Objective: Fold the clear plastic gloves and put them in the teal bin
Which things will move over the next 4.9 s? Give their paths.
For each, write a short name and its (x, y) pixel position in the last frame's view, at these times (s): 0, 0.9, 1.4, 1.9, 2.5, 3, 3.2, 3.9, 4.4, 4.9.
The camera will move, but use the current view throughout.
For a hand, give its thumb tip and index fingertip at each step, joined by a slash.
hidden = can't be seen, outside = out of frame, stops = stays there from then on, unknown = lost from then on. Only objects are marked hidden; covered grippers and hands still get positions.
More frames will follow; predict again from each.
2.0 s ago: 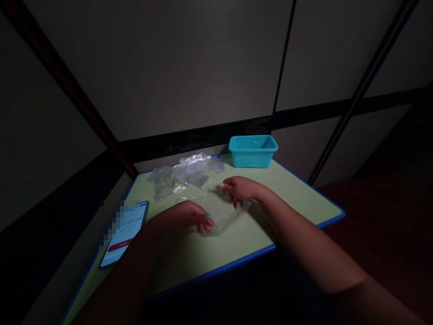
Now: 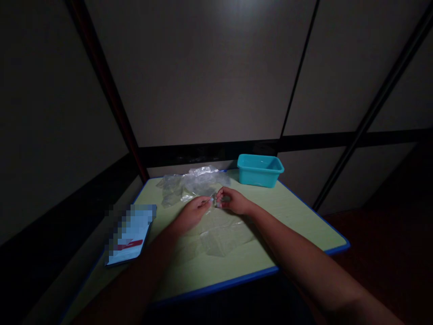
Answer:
left hand: (214, 201)/(215, 200) (212, 203)/(215, 206) (218, 221)/(222, 218) (220, 224)/(221, 208) (220, 231)/(217, 206) (219, 233)/(223, 216) (218, 231)/(222, 219) (215, 227)/(219, 213) stops
right hand: (218, 206)/(218, 199) (230, 180)/(227, 186) (228, 183)/(227, 194) (228, 185)/(227, 193) (221, 203)/(223, 189) unknown

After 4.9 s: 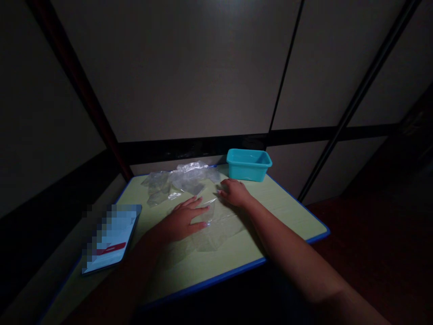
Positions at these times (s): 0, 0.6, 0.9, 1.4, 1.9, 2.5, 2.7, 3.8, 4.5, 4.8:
left hand: (207, 226)/(210, 209) (211, 230)/(215, 217) (210, 232)/(214, 216) (210, 230)/(214, 213) (199, 207)/(195, 207) (196, 283)/(212, 261) (209, 242)/(216, 217) (201, 229)/(207, 221) (204, 229)/(210, 218) (203, 228)/(209, 217)
right hand: (219, 192)/(221, 184) (216, 191)/(216, 191) (222, 182)/(222, 184) (217, 190)/(220, 188) (215, 191)/(218, 189) (224, 176)/(225, 179) (223, 186)/(225, 184) unknown

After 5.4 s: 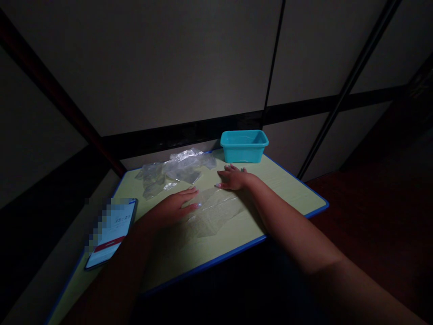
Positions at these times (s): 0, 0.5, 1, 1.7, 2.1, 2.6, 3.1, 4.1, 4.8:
left hand: (198, 206)/(200, 192) (197, 203)/(199, 190) (211, 213)/(208, 189) unknown
right hand: (216, 187)/(218, 171) (215, 183)/(217, 169) (213, 180)/(214, 167) (218, 185)/(219, 168) (218, 181)/(219, 166) (214, 182)/(215, 168) (214, 185)/(216, 178) (215, 193)/(218, 187) (217, 189)/(220, 185)

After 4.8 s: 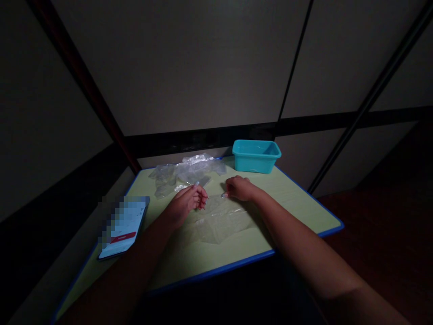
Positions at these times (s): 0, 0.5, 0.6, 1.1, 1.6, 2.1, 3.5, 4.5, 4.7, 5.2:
clear plastic glove: (212, 219) (213, 218) (212, 219) (214, 219) (214, 218) (218, 211) (212, 208) (216, 204) stops
left hand: (201, 185)/(205, 196) (203, 185)/(208, 195) (203, 185)/(209, 195) (201, 181)/(210, 193) (202, 184)/(210, 197) (212, 200)/(216, 209) (210, 252)/(222, 237) (209, 244)/(219, 233) (209, 243)/(218, 231) (210, 245)/(221, 226)
right hand: (226, 195)/(229, 192) (226, 187)/(231, 190) (226, 189)/(231, 191) (220, 194)/(227, 194) (227, 194)/(232, 194) (232, 187)/(235, 185) (228, 179)/(235, 177) stops

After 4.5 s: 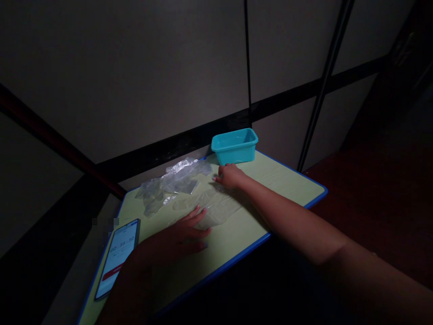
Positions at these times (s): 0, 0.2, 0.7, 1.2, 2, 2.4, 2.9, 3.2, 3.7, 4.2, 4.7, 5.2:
clear plastic glove: (206, 206) (207, 206) (204, 207) (208, 203) (204, 207) (201, 206) (204, 204) (205, 199) (209, 199) (206, 198) stops
left hand: (204, 249)/(214, 234) (204, 248)/(213, 232) (204, 250)/(215, 227) (195, 228)/(207, 216) (194, 210)/(202, 206) (193, 204)/(196, 204) (198, 206)/(199, 206) (197, 203)/(195, 210) (197, 202)/(195, 209) (193, 199)/(192, 208) (194, 200)/(193, 207) (192, 196)/(193, 200)
right hand: (213, 179)/(220, 175) (213, 178)/(219, 174) (212, 179)/(218, 176) (209, 177)/(215, 180) (206, 196)/(206, 193) (203, 199)/(206, 197) (206, 196)/(206, 197) (208, 187)/(212, 187) (225, 187)/(231, 186) (224, 181)/(225, 180) stops

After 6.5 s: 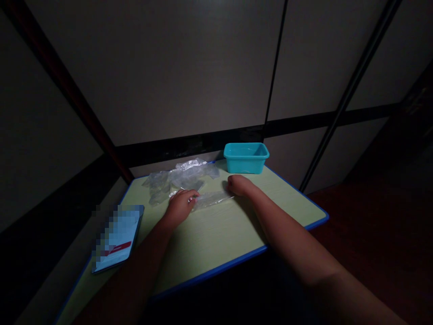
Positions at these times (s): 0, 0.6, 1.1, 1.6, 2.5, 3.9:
clear plastic glove: (208, 200) (208, 200) (212, 201) (214, 199) (218, 196) (212, 200)
left hand: (195, 199)/(199, 197) (195, 198)/(200, 198) (215, 211)/(217, 196) (212, 209)/(218, 200) (213, 211)/(219, 201) (209, 204)/(212, 196)
right hand: (228, 188)/(230, 187) (227, 188)/(229, 186) (227, 188)/(227, 186) (225, 188)/(228, 185) (239, 193)/(233, 183) (218, 199)/(212, 185)

